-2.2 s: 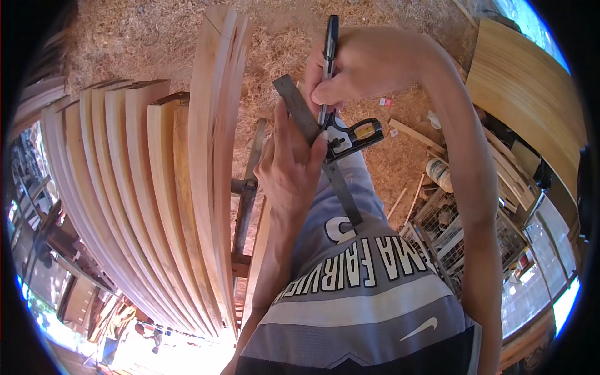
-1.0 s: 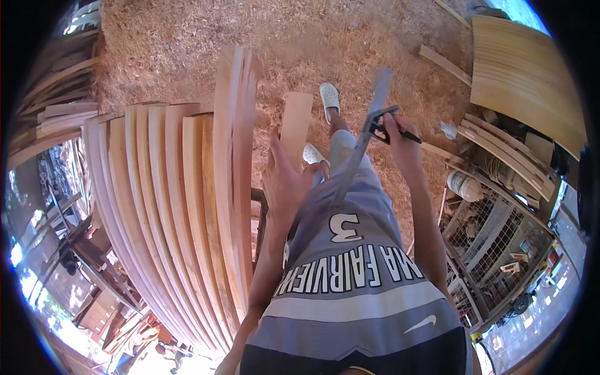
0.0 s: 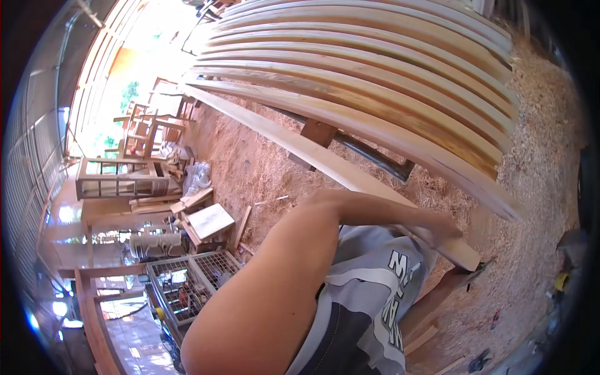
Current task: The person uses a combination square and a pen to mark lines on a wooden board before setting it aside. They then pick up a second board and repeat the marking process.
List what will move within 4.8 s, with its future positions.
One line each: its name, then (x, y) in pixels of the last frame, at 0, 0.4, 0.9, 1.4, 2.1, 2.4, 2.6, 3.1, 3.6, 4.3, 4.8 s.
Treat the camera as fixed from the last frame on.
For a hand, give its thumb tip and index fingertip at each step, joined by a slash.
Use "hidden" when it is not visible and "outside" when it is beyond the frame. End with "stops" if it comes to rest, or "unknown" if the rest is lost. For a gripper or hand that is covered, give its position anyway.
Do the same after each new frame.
combination square with steel blade and black head: (478, 270) (488, 259) (488, 259) (482, 245) (476, 273) (456, 280) (443, 274) (448, 260) (455, 258) (447, 257) (447, 258)
pen with black cap: (470, 282) (478, 273) (482, 271) (473, 281) (463, 292) (437, 300) (422, 289) (420, 269) (429, 308) (427, 297) (429, 297)
long pale wooden board: (337, 169) (361, 177) (337, 165) (355, 177) (402, 207) (407, 214) (404, 214) (411, 210) stops
left hand: (433, 246)/(450, 237) (444, 232)/(456, 213) (305, 165)/(323, 163) (313, 171)/(327, 166) (443, 214)/(448, 202) (438, 228)/(438, 222) (435, 230)/(436, 224) (442, 255)/(471, 231) (440, 258)/(472, 233) stops
right hand: (472, 260)/(476, 258) (484, 260)/(487, 253) (493, 258)/(494, 248) (487, 255)/(483, 249) (473, 283)/(468, 279) (451, 292)/(449, 288) (433, 281)/(430, 279) (430, 256)/(423, 256) (431, 312)/(430, 303) (430, 286)/(421, 294) (431, 286)/(425, 294)

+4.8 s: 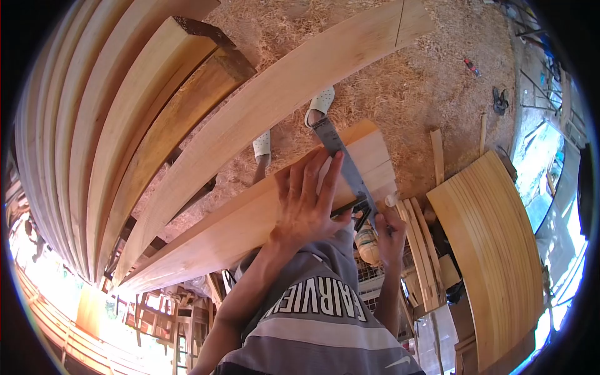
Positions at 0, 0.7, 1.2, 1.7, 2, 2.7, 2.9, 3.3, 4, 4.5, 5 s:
pen with black cap: (388, 225) (428, 204) (398, 182) (398, 181) (398, 181) (380, 228) (373, 228) (377, 228) (398, 196) (395, 187) (395, 185)
right hand: (376, 214)/(381, 224) (453, 202)/(434, 189) (390, 172)/(390, 167) (388, 169)/(387, 165) (389, 169)/(387, 165) (377, 210)/(383, 210) (372, 207)/(377, 208) (374, 203)/(373, 203) (396, 188)/(398, 177) (386, 176)/(382, 169) (385, 174)/(381, 167)

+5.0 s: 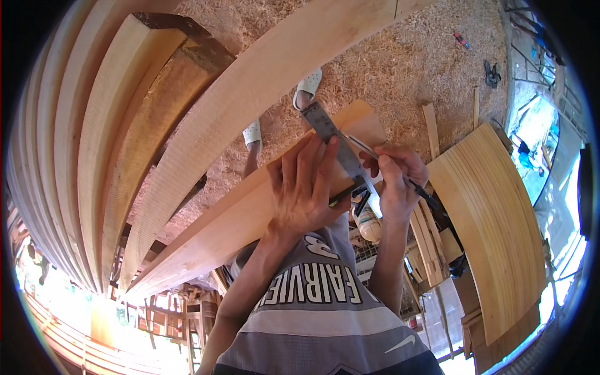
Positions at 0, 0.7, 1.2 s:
pen with black cap: (394, 169) (405, 186) (408, 200)
right hand: (382, 157)/(377, 151) (392, 172)/(387, 168) (395, 186)/(393, 183)

